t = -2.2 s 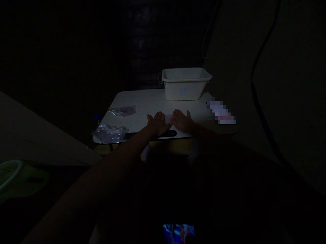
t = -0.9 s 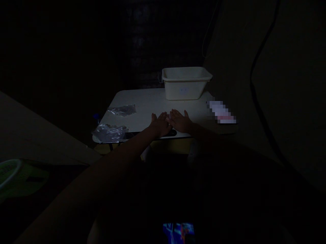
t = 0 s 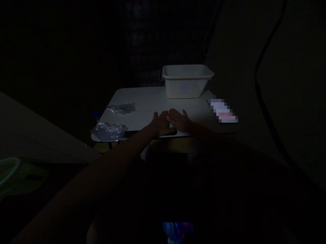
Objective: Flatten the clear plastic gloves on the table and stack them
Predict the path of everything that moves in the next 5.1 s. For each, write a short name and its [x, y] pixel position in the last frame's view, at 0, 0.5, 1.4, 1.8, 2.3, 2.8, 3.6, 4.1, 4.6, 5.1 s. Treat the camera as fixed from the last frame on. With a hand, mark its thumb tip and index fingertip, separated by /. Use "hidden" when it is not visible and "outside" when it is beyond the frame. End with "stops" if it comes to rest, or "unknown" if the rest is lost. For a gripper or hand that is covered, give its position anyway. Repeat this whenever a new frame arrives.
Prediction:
clear plastic glove: [172, 120] [172, 120] [172, 117] [173, 115] [175, 113] [164, 111] hidden hidden hidden hidden
left hand: [176, 130]/[173, 115] [176, 128]/[170, 116] [168, 113]/[170, 112] [167, 111]/[168, 110] [168, 115]/[169, 115] [179, 123]/[178, 112] [174, 123]/[170, 112] [173, 123]/[169, 111] stops
right hand: [168, 119]/[166, 114] [172, 119]/[173, 112] [174, 111]/[173, 110] [178, 111]/[175, 111] [181, 113]/[175, 110] [168, 114]/[168, 109] [167, 116]/[167, 110] [166, 117]/[166, 111] [166, 117]/[166, 112] [167, 112]/[166, 108]

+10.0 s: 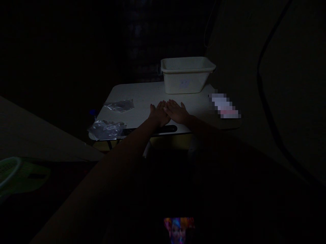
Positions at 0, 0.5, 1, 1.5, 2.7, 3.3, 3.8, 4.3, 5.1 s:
clear plastic glove: hidden hidden hidden [167, 111] [167, 110] [165, 107] [166, 104] [170, 97] [174, 90]
left hand: [171, 114]/[169, 103] [171, 115]/[169, 106] [171, 115]/[169, 105] [166, 115]/[162, 116] [167, 114]/[164, 114] [161, 111]/[159, 109] [158, 100]/[159, 101] [165, 104]/[164, 105] [173, 96]/[170, 98]
right hand: [164, 109]/[166, 104] [165, 110]/[165, 105] [164, 109]/[165, 105] [168, 109]/[169, 104] [168, 111]/[169, 106] [168, 114]/[164, 107] [171, 102]/[170, 104] [176, 96]/[177, 99] [182, 94]/[181, 98]

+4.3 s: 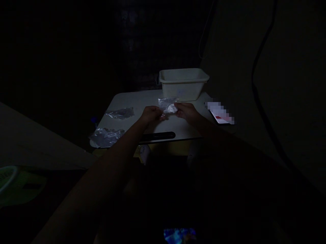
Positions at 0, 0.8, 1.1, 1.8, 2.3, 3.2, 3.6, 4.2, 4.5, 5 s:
clear plastic glove: [168, 106] [171, 100] [172, 97] [191, 78] [185, 89] hidden hidden hidden hidden hidden
clear plastic glove: [121, 113] [121, 113] [121, 113] [121, 113] [121, 113] [121, 113] [121, 113] [133, 101] [141, 93] [158, 98]
white plastic tub: [183, 84] [183, 84] [183, 84] [181, 85] [179, 87] [179, 84] [176, 85] [179, 84] stops
left hand: [163, 112]/[162, 114] [170, 105]/[168, 107] [173, 103]/[172, 103] [166, 97]/[168, 95] [167, 101]/[168, 101] [166, 95]/[168, 83] [140, 97]/[141, 97] [119, 103]/[121, 107] [142, 91]/[138, 96] [147, 80]/[144, 90]
right hand: [174, 105]/[174, 108] [178, 103]/[178, 106] [180, 92]/[180, 98] [201, 73]/[197, 76] [197, 83]/[193, 87] [196, 80]/[190, 84] [190, 77]/[184, 78] [172, 102]/[170, 106] [164, 105]/[162, 96] [168, 93]/[169, 99]

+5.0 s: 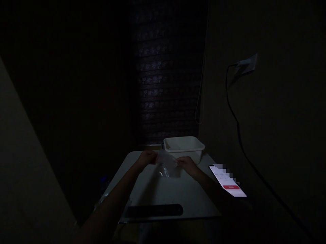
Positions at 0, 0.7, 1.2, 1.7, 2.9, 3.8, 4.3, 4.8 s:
clear plastic glove: [168, 165] [168, 183] [159, 187] [175, 183] [176, 179] [178, 183] [176, 180] [176, 184]
left hand: [160, 151]/[157, 157] [156, 171]/[157, 171] [147, 167]/[147, 169] [153, 174]/[153, 175] [182, 195]/[175, 181] [181, 198]/[176, 184] [180, 195]/[176, 183] [181, 198]/[176, 184]
right hand: [175, 161]/[176, 165] [177, 165]/[177, 160] [176, 184]/[175, 184] [191, 185]/[192, 188] [183, 190]/[179, 181] [188, 185]/[185, 179] [191, 173]/[187, 168] [181, 160]/[177, 156]

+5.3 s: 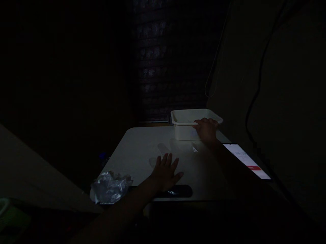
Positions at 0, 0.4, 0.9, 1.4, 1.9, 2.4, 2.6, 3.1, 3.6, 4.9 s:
clear plastic glove: [183, 161] [187, 161] [189, 164] [190, 166] [189, 163] [184, 161] [182, 162] [184, 163] [176, 163] [169, 159]
left hand: [184, 175]/[179, 160] [186, 171]/[182, 158] [191, 179]/[185, 163] unknown
right hand: [195, 125]/[194, 124] [200, 129]/[195, 122] [200, 156]/[193, 153] [193, 158]/[187, 155] [196, 151]/[190, 146] [202, 156]/[197, 150] [196, 157]/[192, 150] [195, 162]/[193, 153] [197, 158]/[194, 150] [175, 173]/[170, 169]

